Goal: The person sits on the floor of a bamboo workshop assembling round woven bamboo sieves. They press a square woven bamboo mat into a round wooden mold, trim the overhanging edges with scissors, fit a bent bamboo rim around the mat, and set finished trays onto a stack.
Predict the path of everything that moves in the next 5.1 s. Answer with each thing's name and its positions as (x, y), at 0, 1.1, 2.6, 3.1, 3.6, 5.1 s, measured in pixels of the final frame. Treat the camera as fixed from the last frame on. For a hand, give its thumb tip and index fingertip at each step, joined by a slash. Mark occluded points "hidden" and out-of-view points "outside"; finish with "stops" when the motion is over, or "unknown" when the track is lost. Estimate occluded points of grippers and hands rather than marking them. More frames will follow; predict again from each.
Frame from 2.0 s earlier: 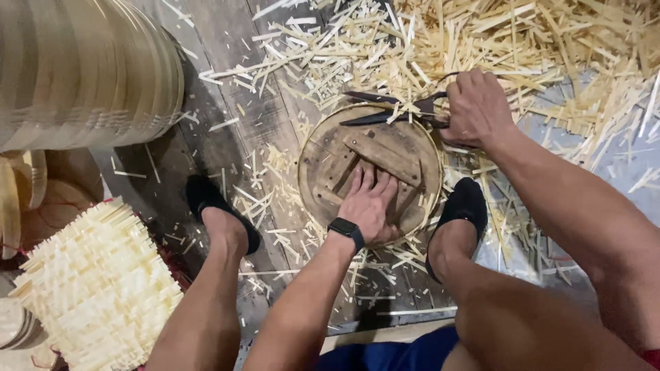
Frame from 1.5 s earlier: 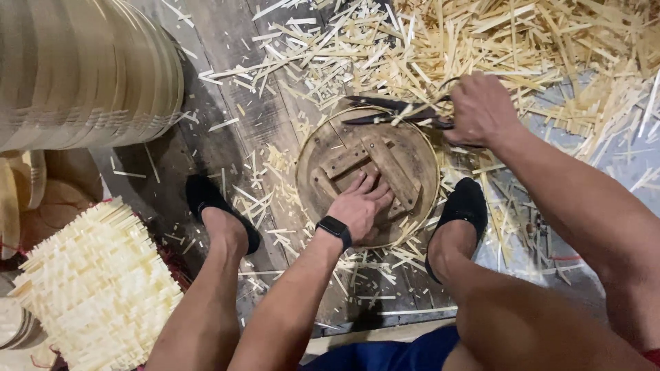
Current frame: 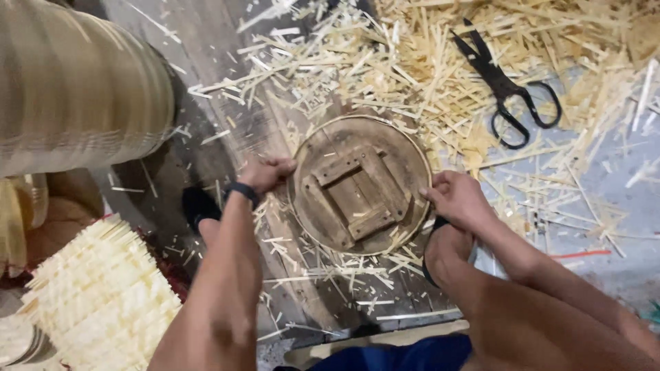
round wooden mold: (360, 185) (341, 179) (391, 198) (365, 250) stops
round woven bamboo tray: (360, 185) (357, 158) (242, 118) (336, 156) (324, 128) outside
left hand: (296, 163)/(291, 173) (349, 228)/(343, 224) (135, 165)/(175, 156) (265, 125)/(237, 121) (359, 217)/(363, 188) outside
right hand: (424, 191)/(433, 185) (425, 182)/(429, 180) (455, 149)/(420, 156) (434, 189)/(436, 205) (437, 184)/(437, 198) (432, 181)/(437, 190)

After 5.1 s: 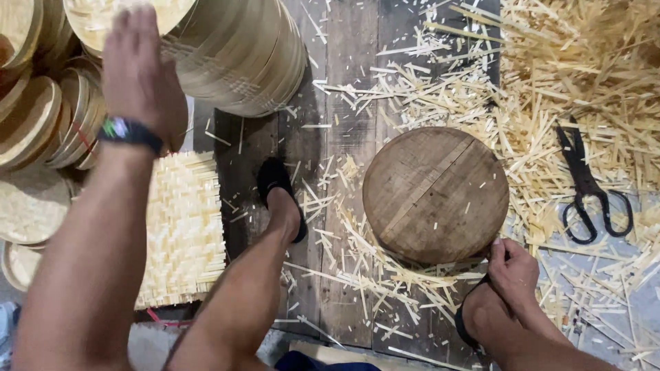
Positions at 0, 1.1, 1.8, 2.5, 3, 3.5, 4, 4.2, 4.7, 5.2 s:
round woven bamboo tray: (129, 8) (170, 16) hidden hidden hidden hidden hidden hidden hidden hidden
square woven bamboo mat: (177, 229) (469, 202) (450, 192) (438, 189) (447, 191) (438, 170) (616, 160) (616, 160) (616, 160) (457, 181)
left hand: (168, 62)/(154, 13) (421, 280)/(442, 254) (370, 196)/(360, 197) (369, 198)/(360, 194) (376, 190)/(360, 189) (370, 176)/(357, 172) (619, 323)/(595, 308) outside outside (374, 179)/(367, 176)
right hand: (496, 240)/(494, 250) (537, 211)/(527, 212) (441, 230)/(449, 199) (435, 234)/(438, 199) (587, 252)/(618, 234) outside outside outside outside outside

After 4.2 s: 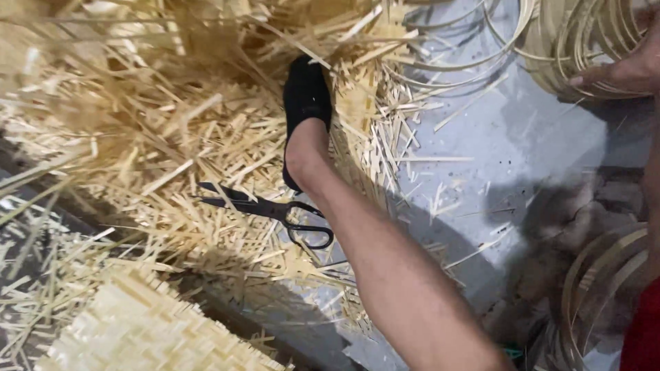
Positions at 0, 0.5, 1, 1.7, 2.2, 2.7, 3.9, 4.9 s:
square woven bamboo mat: (139, 335) (139, 335) (191, 341) (188, 367) outside outside stops
bundle of bamboo hoops: (593, 36) outside (644, 153) (567, 292) (489, 318) stops
single bamboo rim hoop: hidden hidden hidden hidden (328, 81) (153, 276) outside outside
left hand: (482, 194)/(462, 203) (465, 234)/(450, 242) outside outside outside outside outside outside
right hand: (587, 80)/(611, 45) (543, 98)/(581, 61) (488, 245)/(503, 193) (452, 307)/(455, 290) (380, 112)/(379, 112) (234, 138)/(359, 202) outside outside

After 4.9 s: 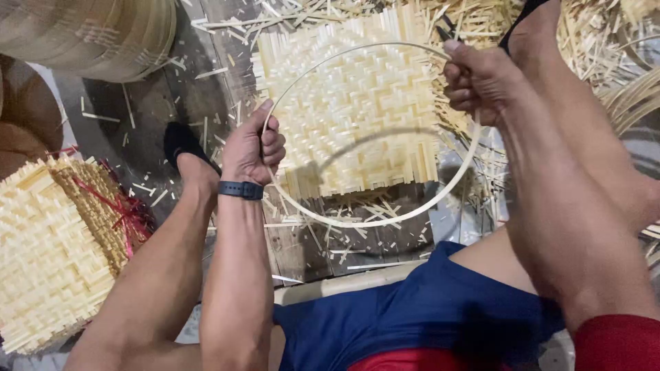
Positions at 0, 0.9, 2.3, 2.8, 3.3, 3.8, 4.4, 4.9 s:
square woven bamboo mat: (345, 103) (345, 103) (345, 103) (352, 102) (350, 99) (354, 116) (346, 131) (335, 109)
single bamboo rim hoop: (371, 134) (344, 111) (349, 115) (355, 111) (350, 103) (356, 120) (346, 134) (334, 112)
left hand: (267, 103)/(272, 125) (275, 131)/(267, 120) (282, 134)/(277, 127) (332, 47)/(322, 27) (330, 39)/(329, 41) (331, 51)/(329, 63) (289, 76)/(286, 81) (238, 99)/(235, 106)
right hand: (451, 46)/(455, 75) (409, 90)/(415, 79) (417, 96)/(423, 90) (333, 187)/(329, 140) (347, 64)/(348, 44) (384, 37)/(384, 42) (398, 69)/(391, 89) outside/(514, 2)

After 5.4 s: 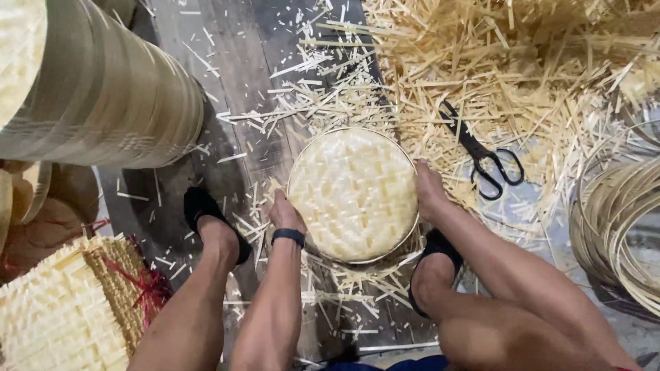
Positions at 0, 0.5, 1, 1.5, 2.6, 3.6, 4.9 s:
large black scissors: (475, 149) (475, 149) (467, 153) (435, 164) (405, 150) (407, 151) (420, 153)
left hand: (276, 191)/(290, 191) (273, 176)/(299, 173) (398, 187)/(358, 153) (389, 208)/(371, 162) (374, 231)/(389, 185) (388, 237)/(367, 189) (390, 208)/(352, 169)
right hand: (422, 158)/(406, 173) (437, 158)/(427, 171) (479, 190)/(493, 174) (444, 187)/(465, 172) (429, 175)/(445, 158) (426, 168)/(447, 159) (438, 173)/(463, 160)

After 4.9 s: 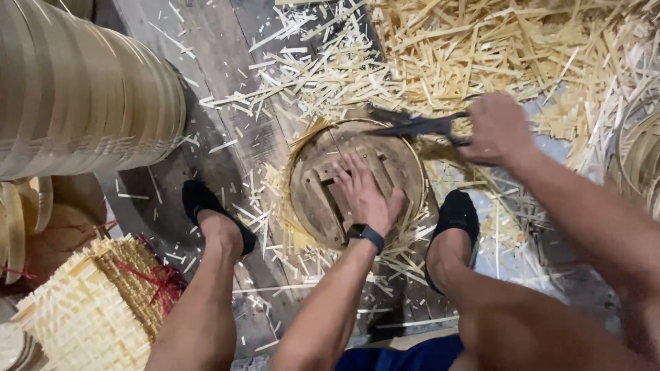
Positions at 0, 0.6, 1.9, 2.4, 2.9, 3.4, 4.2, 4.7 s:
large black scissors: (431, 126) (406, 133) (432, 132) (439, 134) (439, 129) (464, 116) (495, 97) (493, 103)
round wooden mold: (357, 185) (362, 191) (361, 187) (361, 190) (357, 189) (355, 193) (368, 201) (368, 201)
single bamboo rim hoop: (357, 185) (361, 191) (361, 187) (361, 190) (357, 190) (355, 194) (367, 199) (368, 203)
left hand: (399, 193)/(352, 153) (389, 224)/(380, 168) (396, 220)/(371, 174) (373, 220)/(379, 183) (362, 222)/(380, 198) (348, 230)/(373, 210) (373, 170)/(376, 166) (392, 146)/(380, 142)
right hand: (455, 145)/(486, 127) (435, 154)/(457, 132) (458, 135)/(474, 126) (464, 143)/(483, 135) (466, 144)/(479, 124) (476, 137)/(497, 127) (496, 134)/(514, 123) (420, 189)/(428, 194)

